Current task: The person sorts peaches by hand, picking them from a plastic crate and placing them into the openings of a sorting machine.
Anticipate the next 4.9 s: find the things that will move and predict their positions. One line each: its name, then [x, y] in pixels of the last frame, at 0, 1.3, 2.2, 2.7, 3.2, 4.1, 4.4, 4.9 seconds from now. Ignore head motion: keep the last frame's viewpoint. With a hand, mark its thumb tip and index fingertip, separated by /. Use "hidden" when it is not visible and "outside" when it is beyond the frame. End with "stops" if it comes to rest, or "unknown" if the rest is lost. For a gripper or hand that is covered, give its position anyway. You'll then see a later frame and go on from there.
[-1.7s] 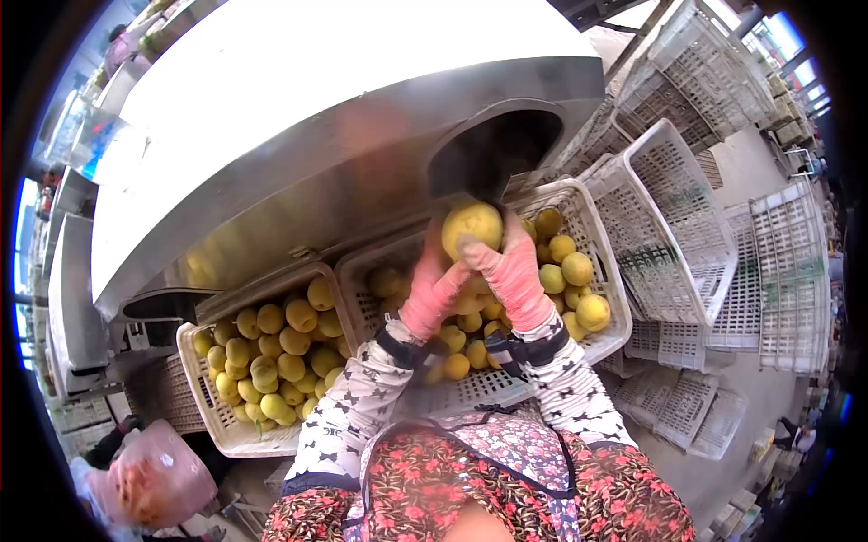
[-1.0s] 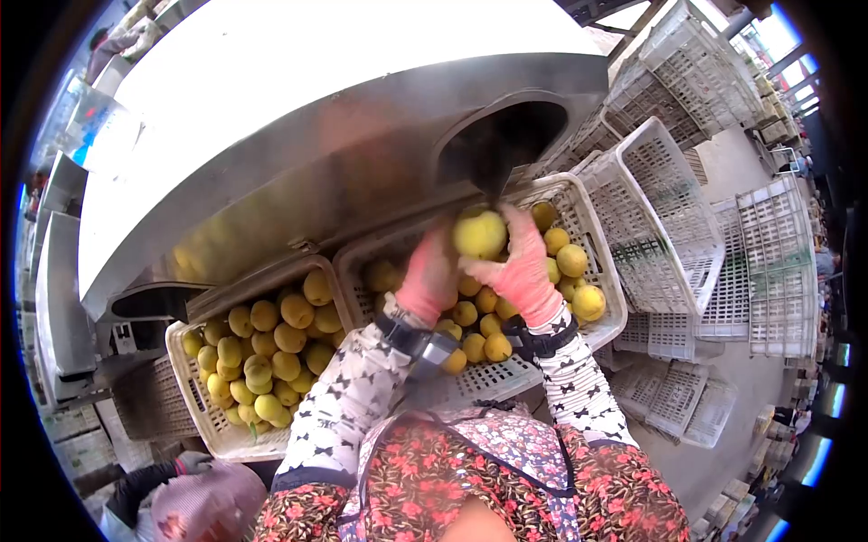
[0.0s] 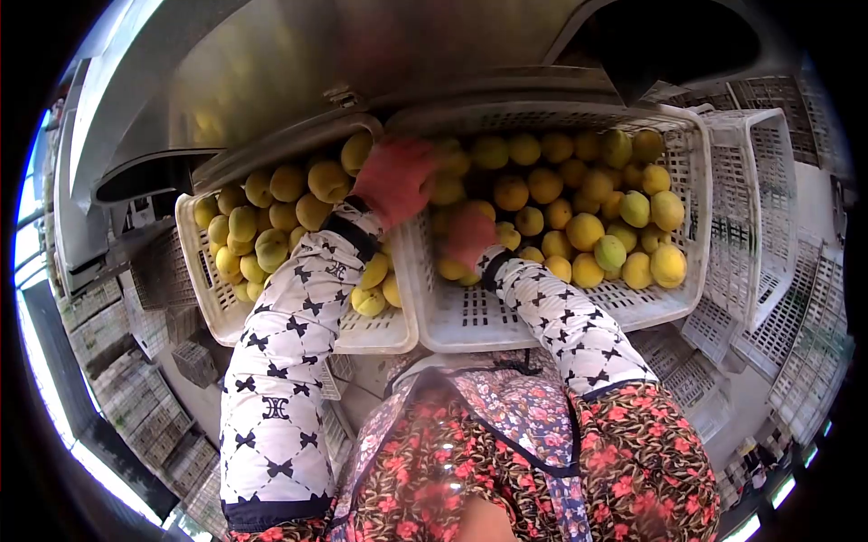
golden peach: hidden [593, 181] [671, 149] [644, 93] hidden hidden hidden hidden
creased yellow-green peach: hidden hidden hidden [501, 165] [653, 121] [639, 62] hidden hidden
yellow peach: hidden hidden [474, 189] [488, 232] [618, 202] [525, 158] [532, 138] [629, 109]
left hand: [430, 177]/[434, 164] [475, 193]/[454, 183] [486, 157]/[487, 151] [491, 184]/[503, 158] [626, 143]/[609, 82] [535, 170]/[531, 149] [515, 134]/[524, 114] [540, 132]/[549, 114]
right hand: [444, 241]/[453, 230] [577, 189]/[590, 163] [672, 182]/[679, 112] [622, 112]/[672, 56] [637, 144]/[660, 90] [609, 58]/[675, 29] [587, 85]/[653, 49] [594, 112]/[650, 79]

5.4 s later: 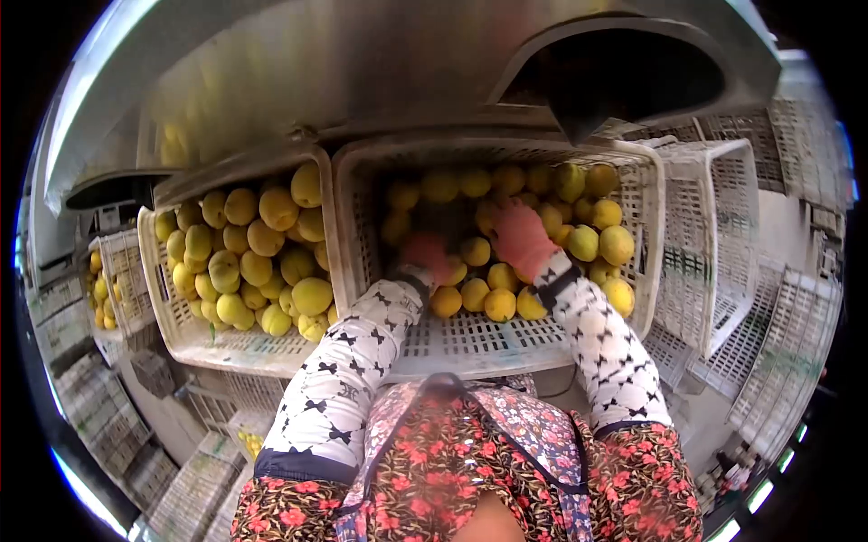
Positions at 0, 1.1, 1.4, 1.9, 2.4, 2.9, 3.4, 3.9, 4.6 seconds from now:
golden peach: [491, 217] [570, 211] [600, 110] [593, 103] hidden hidden hidden hidden hidden
golden peach: hidden hidden hidden hidden hidden [499, 222] [618, 119] hidden hidden
orange-yellow peach: hidden hidden hidden hidden hidden hidden [490, 250] [509, 196] [626, 45]
yellow peach: hidden hidden hidden hidden hidden hidden [451, 221] [446, 162] [522, 164]
bright yellow peach: hidden hidden hidden hidden [464, 270] [465, 261] [454, 291] [458, 258] [495, 244]
left hand: [453, 267]/[439, 245] [462, 289]/[449, 253] [457, 292]/[451, 255] [461, 291]/[456, 253] [461, 291]/[457, 251] [467, 280]/[460, 244] [419, 232]/[476, 226] [386, 172]/[486, 166] [530, 206]/[518, 138]
right hand: [496, 231]/[490, 211] [599, 228]/[580, 175] [587, 143]/[627, 73] [573, 111]/[626, 68] [499, 229]/[503, 213] [500, 243]/[494, 204] [581, 134]/[650, 95] [566, 174]/[594, 111] [580, 105]/[644, 57]

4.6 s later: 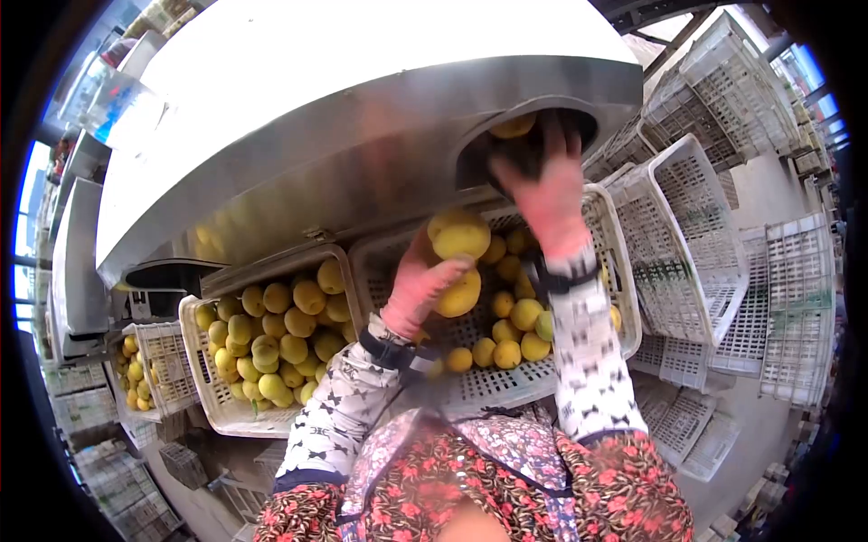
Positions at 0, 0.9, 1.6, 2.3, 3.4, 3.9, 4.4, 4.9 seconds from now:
bright yellow peach: [454, 290] [489, 245] hidden hidden hidden hidden hidden hidden
yellow-green peach: hidden hidden [485, 245] [501, 174] hidden hidden hidden hidden
large yellow-green peach: hidden hidden hidden hidden [516, 240] [463, 241] [512, 116] hidden
yellow peach: hidden hidden hidden hidden [451, 302] [452, 283] [455, 256] [492, 266]
left hand: [466, 259]/[457, 217] [458, 204]/[495, 206] [433, 274]/[418, 266] [453, 277]/[429, 247] [461, 271]/[456, 263] [474, 266]/[443, 222] [440, 248]/[448, 236] [473, 262]/[469, 245]
right hand: [493, 182]/[529, 127] [471, 284]/[503, 210] [464, 265]/[469, 245] [493, 194]/[532, 144] [496, 260]/[527, 209] [451, 267]/[504, 204] [484, 200]/[538, 137] [468, 298]/[507, 222]

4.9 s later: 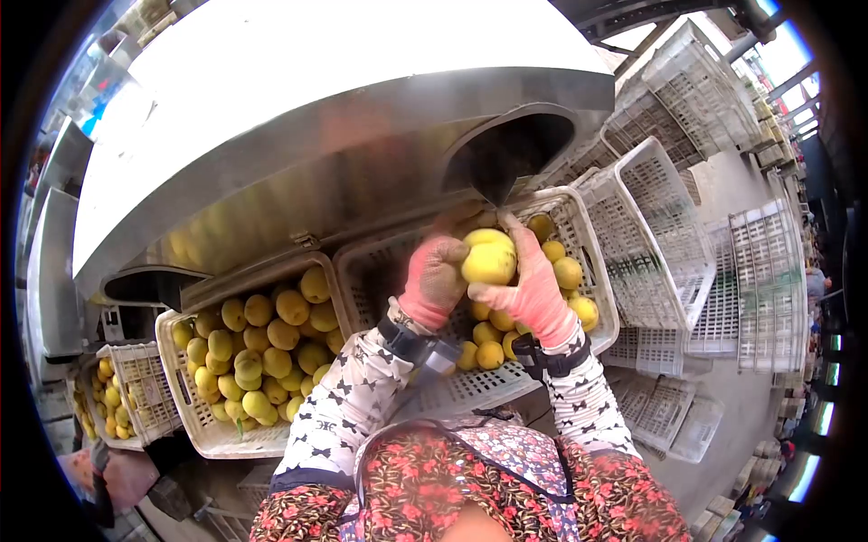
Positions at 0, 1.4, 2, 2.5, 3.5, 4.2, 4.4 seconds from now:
pale yellow peach: hidden [456, 308] [463, 244] [510, 151] hidden hidden hidden
creased pale yellow peach: hidden hidden hidden hidden [525, 282] [553, 141] hidden
golden peach: hidden hidden hidden hidden [471, 274] [479, 242] [501, 230]
left hand: [466, 258]/[463, 241] [443, 293]/[468, 292] [453, 237]/[460, 223] [465, 277]/[449, 267] [442, 257]/[477, 252] [457, 234]/[469, 224] [481, 220]/[494, 215]
right hand: [472, 286]/[501, 215] [505, 296]/[496, 255] [497, 173]/[524, 141] [500, 158]/[536, 137] [520, 319]/[530, 248] [524, 148]/[573, 132] [505, 255]/[537, 201]

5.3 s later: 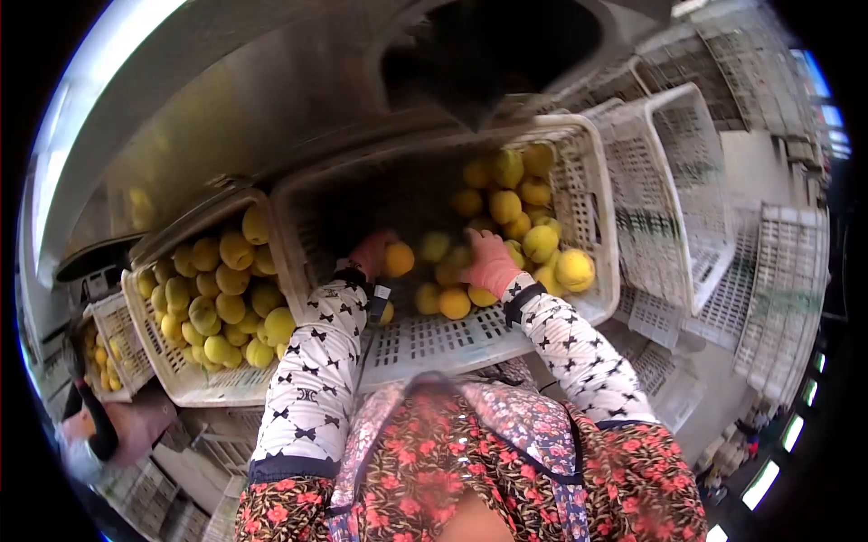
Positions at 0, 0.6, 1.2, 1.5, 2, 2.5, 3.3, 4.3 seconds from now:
pale yellow-green peach: [461, 256] [482, 191] hidden hidden hidden hidden hidden hidden
orange-yellow peach: [396, 257] [431, 260] [425, 188] [469, 148] hidden hidden hidden hidden
yellow peach: hidden hidden hidden hidden hidden [399, 231] [377, 186] hidden
left hand: [403, 239]/[406, 244] [420, 200]/[448, 182] [451, 215]/[447, 165] [416, 159]/[448, 164] [408, 245]/[391, 231] [403, 230]/[405, 218] [331, 155]/[400, 176] [408, 243]/[389, 234]
right hand: [460, 274]/[470, 230] [455, 225]/[522, 153] [418, 240]/[454, 144] [441, 174]/[499, 102] [452, 227]/[459, 207] [431, 224]/[447, 184] [407, 168]/[465, 64] [478, 271]/[482, 235]

